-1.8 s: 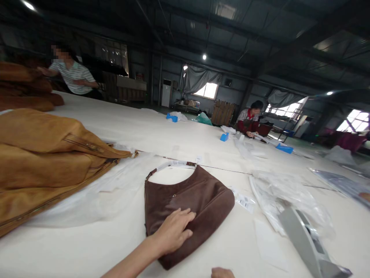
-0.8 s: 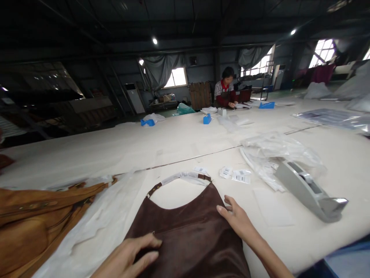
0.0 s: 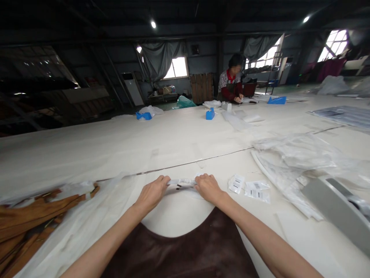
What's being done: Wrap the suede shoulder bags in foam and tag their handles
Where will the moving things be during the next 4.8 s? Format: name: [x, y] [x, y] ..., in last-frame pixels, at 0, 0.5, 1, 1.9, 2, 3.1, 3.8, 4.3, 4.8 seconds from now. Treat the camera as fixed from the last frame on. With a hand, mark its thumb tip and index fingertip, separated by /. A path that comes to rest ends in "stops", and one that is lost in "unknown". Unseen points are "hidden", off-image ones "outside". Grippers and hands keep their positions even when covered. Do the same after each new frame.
dark brown suede shoulder bag: [184, 253] [184, 261] outside outside outside [203, 274] outside outside outside
small white foam sheet: [304, 241] [304, 241] [304, 241] [304, 241] [304, 241] [304, 241] [290, 222] [233, 233] [230, 232]
left hand: [166, 184]/[168, 185] [159, 205]/[161, 193] [225, 215]/[224, 212] [206, 230]/[209, 225] [203, 229]/[208, 227] [217, 212]/[216, 216] [215, 218]/[217, 215] [216, 232]/[222, 219] [217, 232]/[218, 218]
right hand: [194, 183]/[196, 175] [240, 199]/[238, 203] outside/[231, 245] [215, 226]/[209, 226] [217, 226]/[213, 231] [282, 257]/[273, 246] [298, 227]/[293, 217] [223, 227]/[223, 222] [221, 224]/[218, 223]

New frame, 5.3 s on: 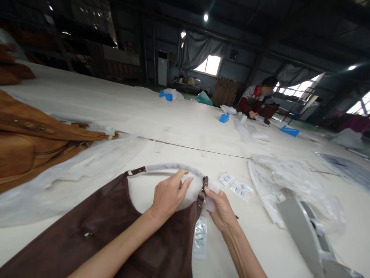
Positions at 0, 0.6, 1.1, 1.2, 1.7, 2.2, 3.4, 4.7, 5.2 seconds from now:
dark brown suede shoulder bag: [119, 239] [139, 228] [145, 229] [144, 228] [146, 229] [146, 226] [148, 229] hidden hidden
small white foam sheet: [203, 195] [199, 191] [200, 185] [198, 184] [191, 184] [193, 184] [231, 220] hidden hidden
left hand: [191, 180]/[188, 175] [201, 181]/[199, 182] [204, 182]/[196, 179] [203, 182]/[196, 179] [190, 168]/[193, 180] [200, 184]/[201, 182] [235, 209]/[233, 215] unknown
right hand: [205, 189]/[202, 184] [205, 181]/[202, 184] [210, 184]/[205, 183] [206, 186]/[200, 188] [202, 181]/[199, 191] [198, 182]/[197, 191] [232, 201]/[220, 203] [365, 252]/[354, 249] [344, 247]/[342, 255]

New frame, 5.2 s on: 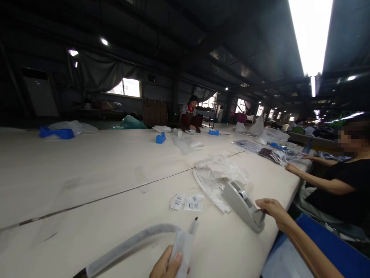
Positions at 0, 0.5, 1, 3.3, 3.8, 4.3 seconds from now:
dark brown suede shoulder bag: hidden [121, 247] outside hidden hidden outside
piece of clear tape: [254, 203] [268, 221] [219, 246] hidden hidden hidden
right hand: [257, 201]/[259, 206] [271, 220]/[275, 229] [220, 244]/[223, 254] unknown

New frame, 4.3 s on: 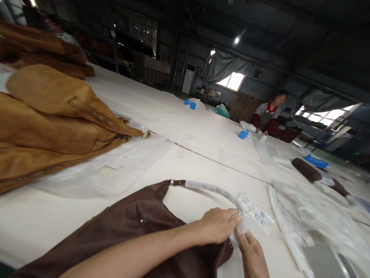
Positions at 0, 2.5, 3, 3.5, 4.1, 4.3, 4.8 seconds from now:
dark brown suede shoulder bag: [145, 243] hidden [209, 235] [178, 250] [170, 252] [170, 256] [168, 259]
small white foam sheet: [238, 230] [232, 206] stops
small white foam sheet: hidden [307, 212] [299, 244] [209, 213] [196, 213] [193, 208] [188, 199]
right hand: [235, 230]/[231, 222] [290, 202]/[292, 204] [320, 264]/[316, 261] [216, 214]/[213, 207] [194, 206]/[194, 202] [192, 207]/[194, 202] [190, 203]/[191, 203]

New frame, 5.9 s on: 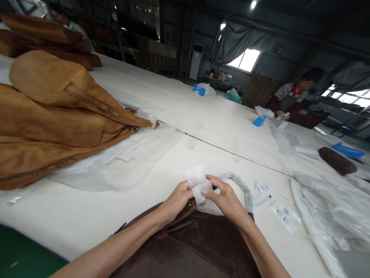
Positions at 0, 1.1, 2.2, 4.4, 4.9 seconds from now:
dark brown suede shoulder bag: [188, 249] [202, 238] [198, 249] hidden hidden
small white foam sheet: [199, 185] [208, 204] [206, 198] hidden hidden
left hand: [204, 187]/[209, 189] [202, 199]/[202, 201] [205, 195]/[202, 197] unknown
right hand: [203, 191]/[204, 193] [211, 196]/[208, 201] [208, 203]/[206, 209] outside outside

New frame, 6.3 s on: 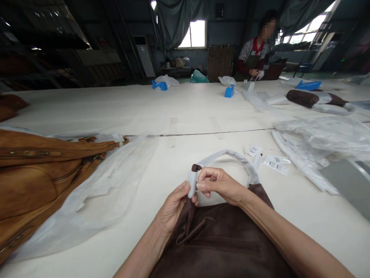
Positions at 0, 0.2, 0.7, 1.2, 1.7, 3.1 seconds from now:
dark brown suede shoulder bag: [217, 243] [217, 244] [218, 241] [219, 242] [218, 241] [193, 232]
small white foam sheet: [193, 183] [192, 183] [192, 183] [193, 184] [194, 185] [202, 190]
left hand: [192, 187]/[195, 187] [192, 186]/[195, 187] [192, 186]/[194, 187] [193, 187]/[195, 187] [193, 187]/[196, 188] [204, 191]/[196, 178]
right hand: [202, 189]/[205, 189] [200, 187]/[204, 189] [199, 188]/[206, 189] [196, 185]/[206, 188] [199, 186]/[204, 189] [206, 195]/[198, 182]

